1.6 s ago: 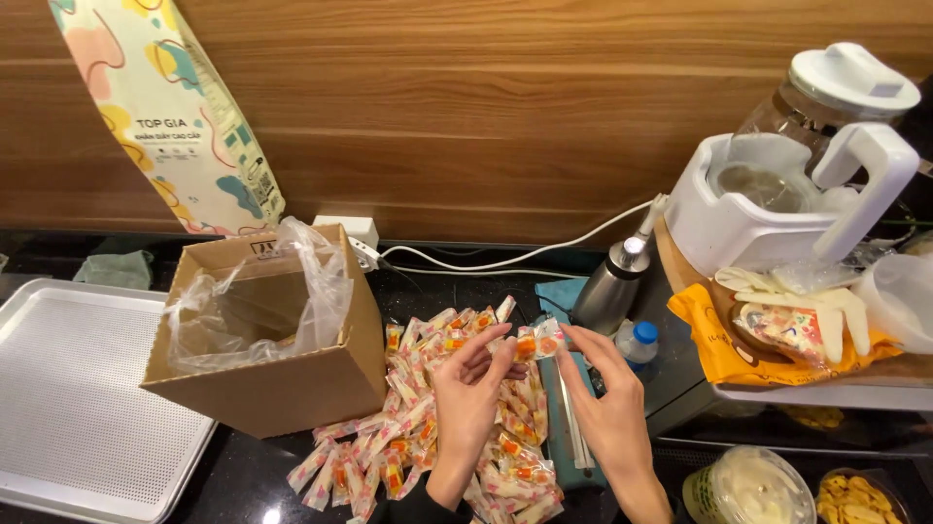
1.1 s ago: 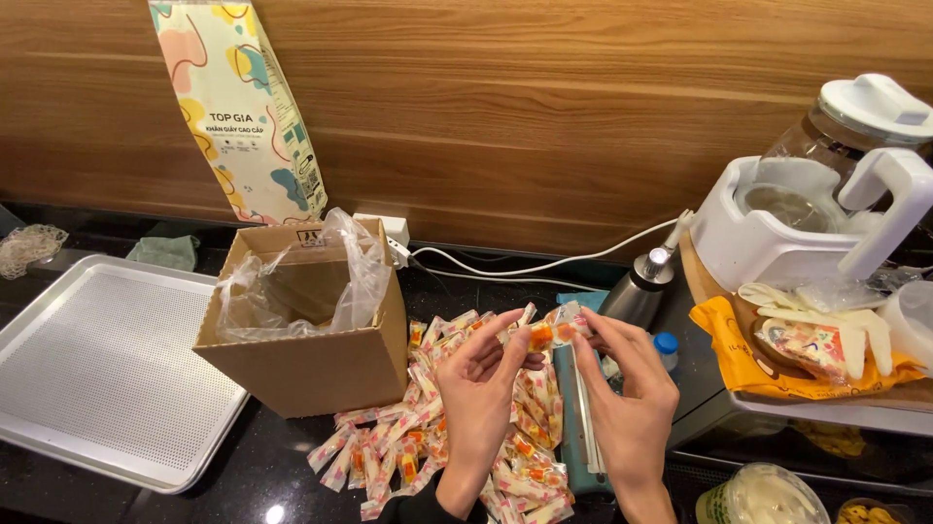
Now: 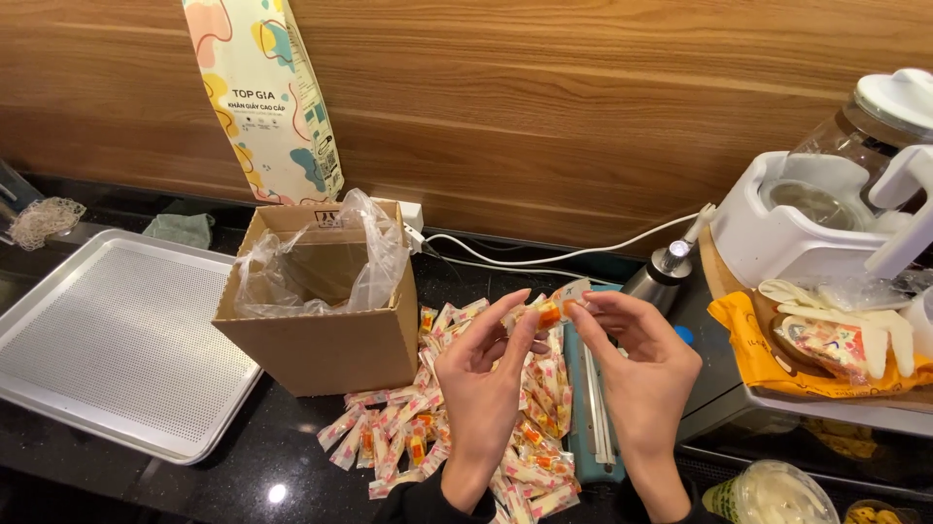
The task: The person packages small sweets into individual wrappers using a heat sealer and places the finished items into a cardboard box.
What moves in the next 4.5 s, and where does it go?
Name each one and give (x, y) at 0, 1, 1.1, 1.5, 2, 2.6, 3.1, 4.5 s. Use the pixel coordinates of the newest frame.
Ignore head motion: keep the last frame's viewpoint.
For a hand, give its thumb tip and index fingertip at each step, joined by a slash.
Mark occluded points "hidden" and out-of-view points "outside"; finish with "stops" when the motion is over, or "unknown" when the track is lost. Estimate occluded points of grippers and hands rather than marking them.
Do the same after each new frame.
wrapped orange sweet: (547, 311) (558, 305) (552, 303) (503, 307) (506, 315) (369, 263) hidden hidden
left hand: (536, 321)/(527, 291) (541, 309)/(535, 286) (537, 313)/(526, 283) (487, 315)/(485, 295) (487, 318)/(483, 295) (358, 281)/(344, 256) (314, 257)/(322, 245) (558, 395)/(558, 373)
right hand: (573, 309)/(586, 299) (586, 301)/(595, 293) (579, 301)/(588, 296) (534, 310)/(538, 297) (530, 329)/(542, 325) (553, 282)/(562, 265) (516, 372)/(515, 365) (563, 364)/(549, 355)

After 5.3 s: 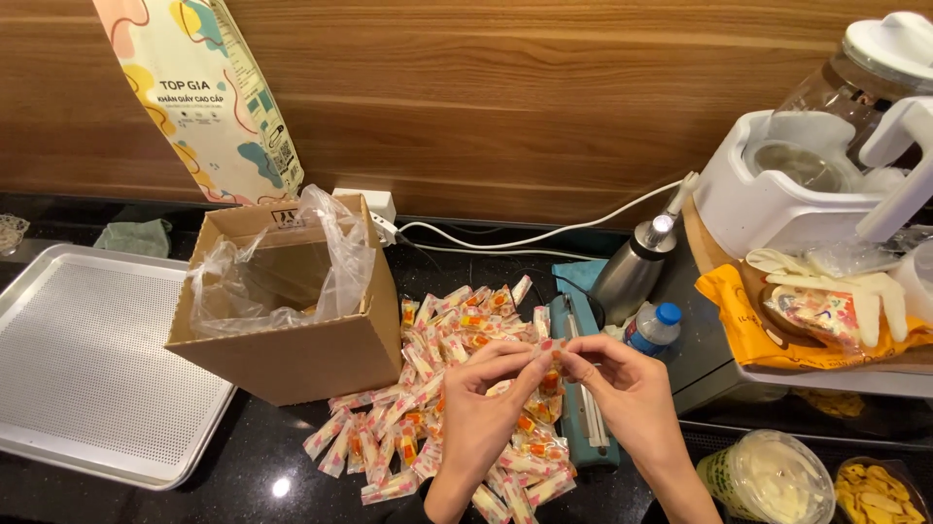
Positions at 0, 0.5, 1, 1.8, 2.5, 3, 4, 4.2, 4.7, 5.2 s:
wrapped orange sweet: (551, 373) (549, 376) (563, 398) (555, 405) (554, 364) (566, 371) stops
left hand: (549, 360)/(554, 352) (563, 376)/(569, 369) (578, 390)/(582, 393) (559, 390)/(562, 386) (559, 361)/(564, 362) (578, 372)/(553, 332) (577, 369)/(557, 329) (578, 368)/(557, 329) (574, 353)/(555, 333) (566, 367)/(556, 340)
right hand: (564, 356)/(558, 357) (560, 357)/(557, 362) (559, 375)/(554, 382) (555, 380)/(548, 385) (592, 387)/(602, 361) (595, 415)/(598, 374) stops

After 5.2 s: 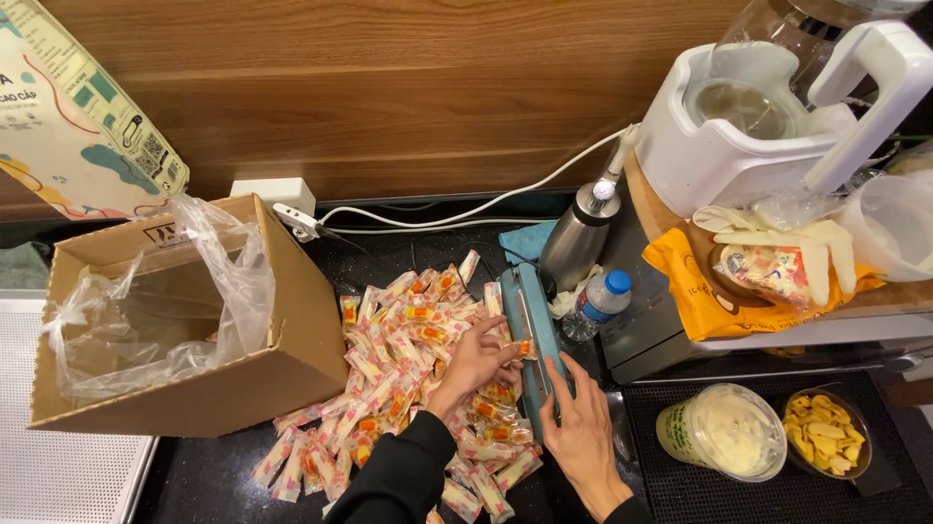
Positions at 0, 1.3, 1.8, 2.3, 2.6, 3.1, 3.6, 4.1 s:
wrapped orange sweet: (518, 349) (520, 315) (527, 325) (538, 329) (540, 333) (530, 328) (266, 296) hidden
left hand: (520, 347)/(508, 318) (503, 340)/(501, 299) (513, 351)/(508, 307) (525, 357)/(518, 314) (530, 365)/(523, 318) (522, 373)/(512, 321) (255, 333)/(257, 301) (86, 305)/(47, 276)
right hand: (549, 398)/(546, 358) (558, 335)/(558, 287) (571, 337)/(571, 303) (579, 334)/(581, 305) (577, 324)/(581, 307) (561, 323)/(569, 298) (510, 326)/(502, 320) (487, 355)/(480, 340)

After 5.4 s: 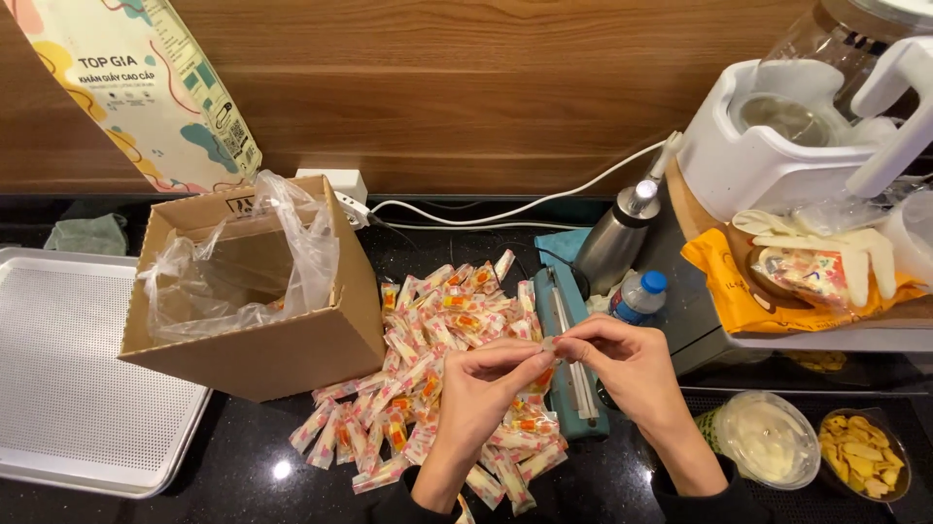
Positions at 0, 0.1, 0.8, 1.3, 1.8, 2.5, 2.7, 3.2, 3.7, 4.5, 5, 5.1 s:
wrapped orange sweet: (544, 367) (546, 365) (560, 387) (546, 368) (544, 351) (555, 348) stops
left hand: (548, 359)/(553, 352) (551, 357)/(554, 350) (573, 373)/(576, 371) (556, 355)/(558, 354) (549, 351)/(547, 344) (564, 347)/(542, 309) (564, 348)/(540, 307) (566, 346)/(540, 306) (565, 346)/(543, 305) (551, 342)/(538, 318) stops
right hand: (560, 343)/(555, 347) (563, 341)/(557, 343) (560, 362)/(560, 368) (554, 342)/(551, 344) (584, 380)/(586, 346) (582, 388)/(583, 350) stops

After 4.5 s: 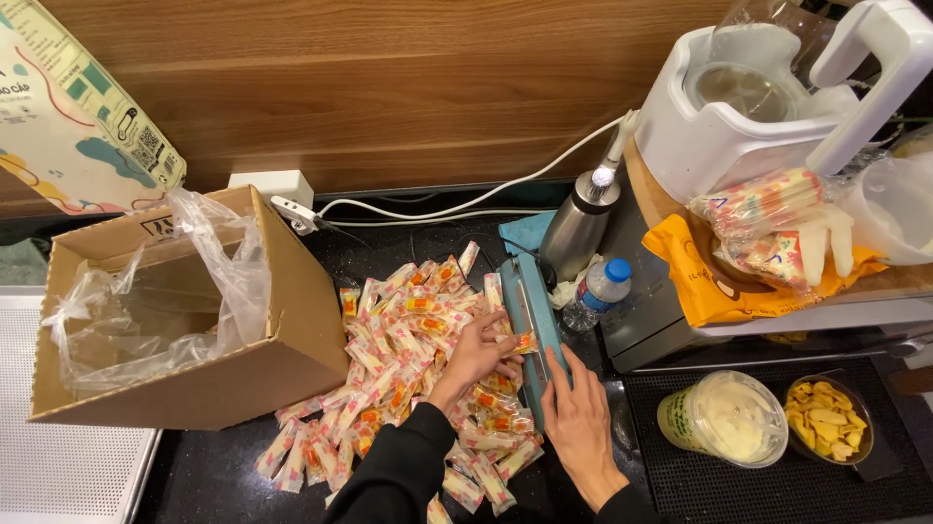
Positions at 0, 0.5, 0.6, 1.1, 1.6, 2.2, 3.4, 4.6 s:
wrapped orange sweet: (518, 344) (519, 343) (520, 342) (494, 313) (508, 298) (514, 306) (466, 360) hidden
teal heat sealer: (535, 344) (533, 344) (534, 343) (539, 364) stops
left hand: (519, 338)/(506, 312) (519, 339)/(509, 313) (520, 338)/(509, 312) (481, 320)/(464, 281) (494, 308)/(468, 245) (499, 323)/(475, 253) (478, 370)/(488, 352) (351, 382)/(345, 357)
right hand: (550, 385)/(548, 349) (549, 387)/(548, 349) (549, 387)/(548, 349) (543, 339)/(544, 302) (552, 316)/(548, 271) (558, 313)/(564, 278) (481, 343)/(476, 316) (436, 339)/(437, 319)

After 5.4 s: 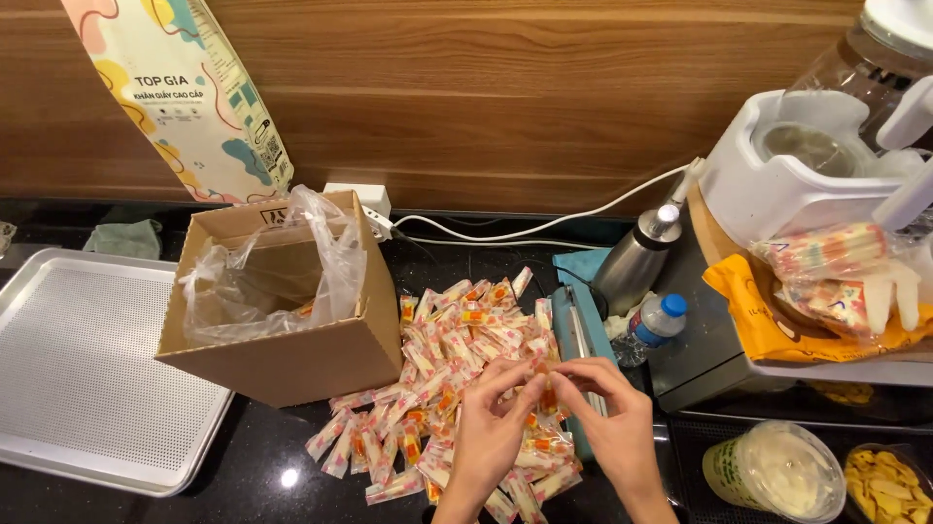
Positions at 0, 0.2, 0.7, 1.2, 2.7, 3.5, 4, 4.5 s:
wrapped orange sweet: (545, 387) (548, 392) (557, 396) (555, 398) (545, 348) (572, 363) (569, 361) (577, 366)
left hand: (545, 377)/(554, 362) (548, 383)/(544, 362) (553, 379)/(555, 366) (550, 376)/(554, 357) (529, 351)/(528, 342) (591, 391)/(580, 378) (591, 388)/(595, 404) (602, 391)/(596, 414)
right hand: (555, 380)/(546, 371) (563, 381)/(554, 373) (566, 372)/(559, 369) (565, 366)/(565, 368) (579, 343)/(577, 343) (586, 337)/(578, 342) (587, 328)/(570, 332) (585, 332)/(578, 339)

